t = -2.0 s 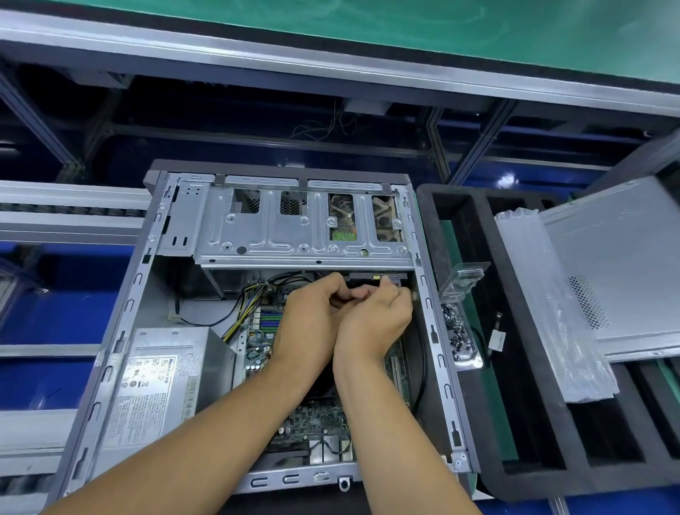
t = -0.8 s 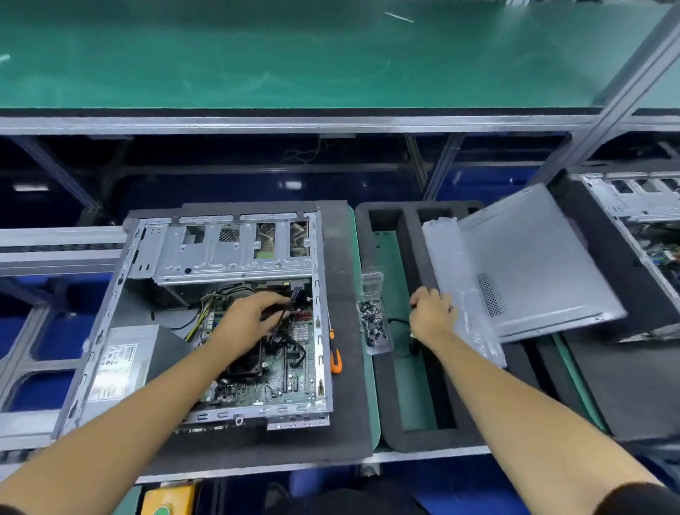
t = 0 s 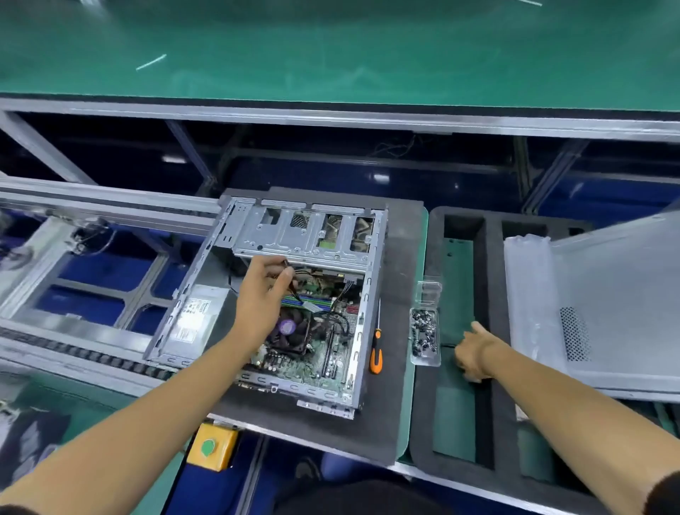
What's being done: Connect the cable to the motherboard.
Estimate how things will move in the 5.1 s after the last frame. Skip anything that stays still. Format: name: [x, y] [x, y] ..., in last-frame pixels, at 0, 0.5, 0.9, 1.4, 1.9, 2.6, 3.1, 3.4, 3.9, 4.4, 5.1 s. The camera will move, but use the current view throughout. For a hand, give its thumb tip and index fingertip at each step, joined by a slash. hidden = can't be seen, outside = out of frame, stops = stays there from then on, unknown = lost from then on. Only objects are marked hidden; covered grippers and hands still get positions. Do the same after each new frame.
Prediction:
black data cable with white tag: [449, 346] [462, 340] [426, 292] [332, 309] [290, 325] [295, 321] [303, 294] [303, 293] [302, 283] [319, 307] [325, 316]
left hand: [289, 270]/[285, 261] [277, 314]/[273, 305] [305, 301]/[304, 293] [301, 255]/[309, 246] [252, 265]/[253, 259] [286, 301]/[286, 291] [303, 299]/[298, 288] [306, 297]/[298, 287] [305, 285]/[297, 279] [301, 291]/[297, 286] [315, 286]/[317, 287]
right hand: [477, 376]/[479, 370] [504, 369]/[503, 371] [467, 306]/[470, 307] [345, 290]/[352, 290] [319, 306]/[298, 265] [323, 301]/[320, 250] [310, 303]/[315, 250] [312, 299]/[316, 248] [308, 296]/[311, 292] [338, 296]/[324, 303] [331, 295]/[317, 305]

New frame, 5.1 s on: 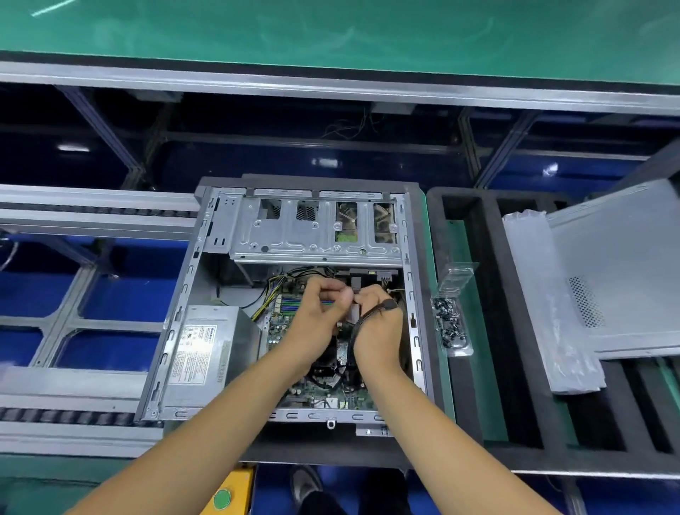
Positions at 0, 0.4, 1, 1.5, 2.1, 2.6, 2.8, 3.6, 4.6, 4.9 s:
black data cable with white tag: [360, 322] [357, 310] [370, 308] [370, 306] [375, 304] [361, 302] [373, 311] [360, 364] [378, 360] [380, 357]
left hand: [349, 289]/[347, 289] [344, 275]/[356, 283] [371, 282]/[376, 288] [371, 278]/[377, 288] [369, 273]/[374, 288] [349, 294]/[345, 299] [368, 312]/[365, 314] [368, 311]/[372, 308] [371, 311]/[379, 316] [393, 308]/[383, 310]
right hand: [365, 296]/[356, 310] [365, 315]/[354, 292] [368, 319]/[362, 324] [367, 322]/[365, 328] [360, 326]/[351, 332] [340, 328]/[351, 309] [354, 340]/[366, 315] [380, 270]/[375, 254] [409, 260]/[411, 239] [412, 259]/[411, 239]

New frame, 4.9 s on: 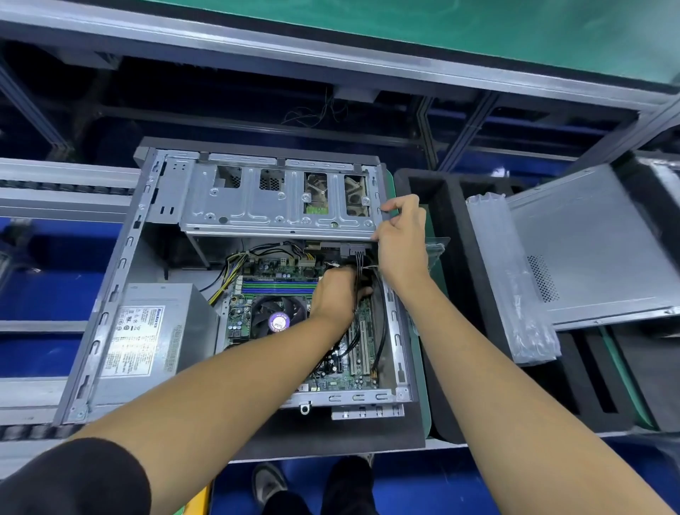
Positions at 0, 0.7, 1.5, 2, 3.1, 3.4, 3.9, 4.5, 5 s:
black data cable with white tag: [352, 340] [349, 340] [330, 331] [330, 331] [331, 333] [334, 347] [338, 346] [323, 333] [324, 316]
left hand: [365, 288]/[354, 290] [349, 277]/[349, 279] [317, 337]/[305, 306] [239, 362]/[244, 324] [224, 338]/[232, 322] [277, 300]/[278, 294] [261, 275]/[290, 273] [297, 256]/[294, 244] [264, 263]/[255, 276]

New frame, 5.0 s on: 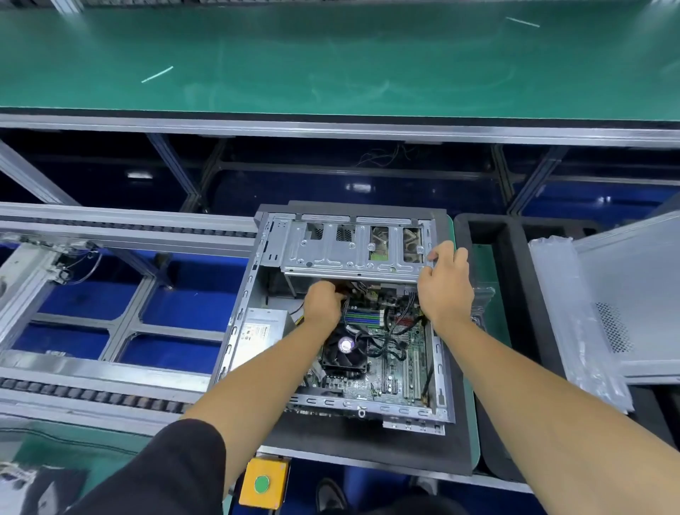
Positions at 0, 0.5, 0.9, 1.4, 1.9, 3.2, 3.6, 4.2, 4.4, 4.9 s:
black data cable with white tag: [382, 343] [381, 342] [385, 329] [384, 326] stops
left hand: [337, 296]/[329, 306] [332, 298]/[330, 306] [324, 296]/[321, 299] [323, 291]/[321, 297] [326, 298]/[327, 300] [334, 295]/[329, 297] [331, 295]/[331, 297] [329, 297]/[329, 299] [332, 297]/[329, 301] [364, 360]/[351, 340]
right hand: [432, 271]/[433, 261] [416, 270]/[427, 267] [407, 272]/[418, 265] stops

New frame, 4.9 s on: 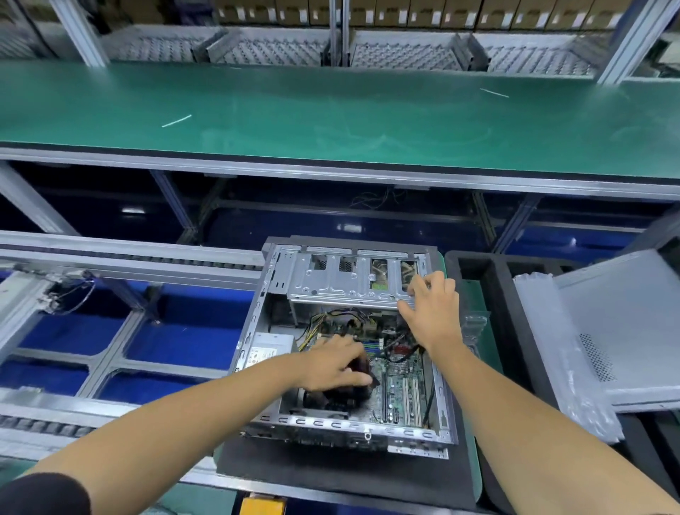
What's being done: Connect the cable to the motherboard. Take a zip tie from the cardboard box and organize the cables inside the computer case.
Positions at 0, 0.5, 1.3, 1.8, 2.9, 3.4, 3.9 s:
bundle of yellow and black wires: [320, 322] [343, 321] [313, 325] stops
left hand: [368, 384]/[354, 366] [316, 331]/[325, 328] [276, 340]/[282, 337] outside outside outside [106, 398]/[99, 409]
right hand: [402, 299]/[415, 296] [404, 298]/[415, 296] [370, 304]/[372, 297] [116, 496]/[111, 476] outside outside [116, 392]/[127, 395]

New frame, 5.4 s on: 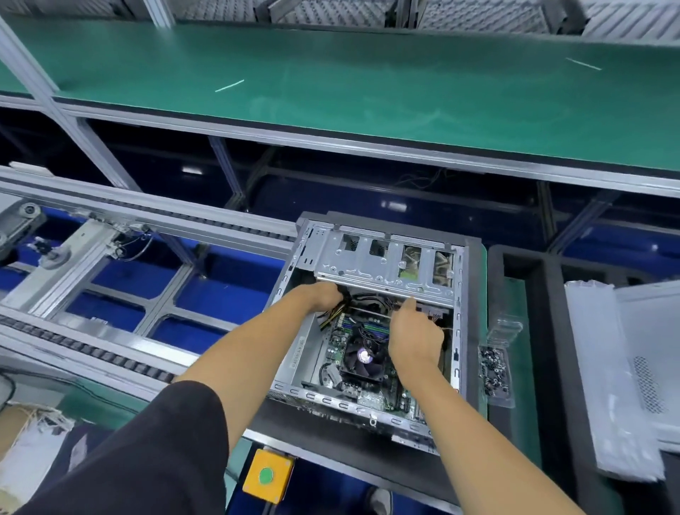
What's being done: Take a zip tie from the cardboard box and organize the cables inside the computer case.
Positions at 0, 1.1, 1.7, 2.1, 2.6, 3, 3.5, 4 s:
left hand: [335, 295]/[334, 304] [342, 299]/[338, 308] [345, 302]/[352, 296] [353, 303]/[360, 303] [347, 309]/[354, 310] [350, 312]/[345, 308] [350, 307]/[348, 304] [349, 303]/[348, 307]
right hand: [407, 339]/[414, 308] [363, 313]/[369, 322] [360, 305]/[363, 315] [359, 306]/[369, 312] [362, 313]/[368, 313] [361, 311]/[365, 313] [358, 312]/[362, 313] [352, 310]/[359, 304]

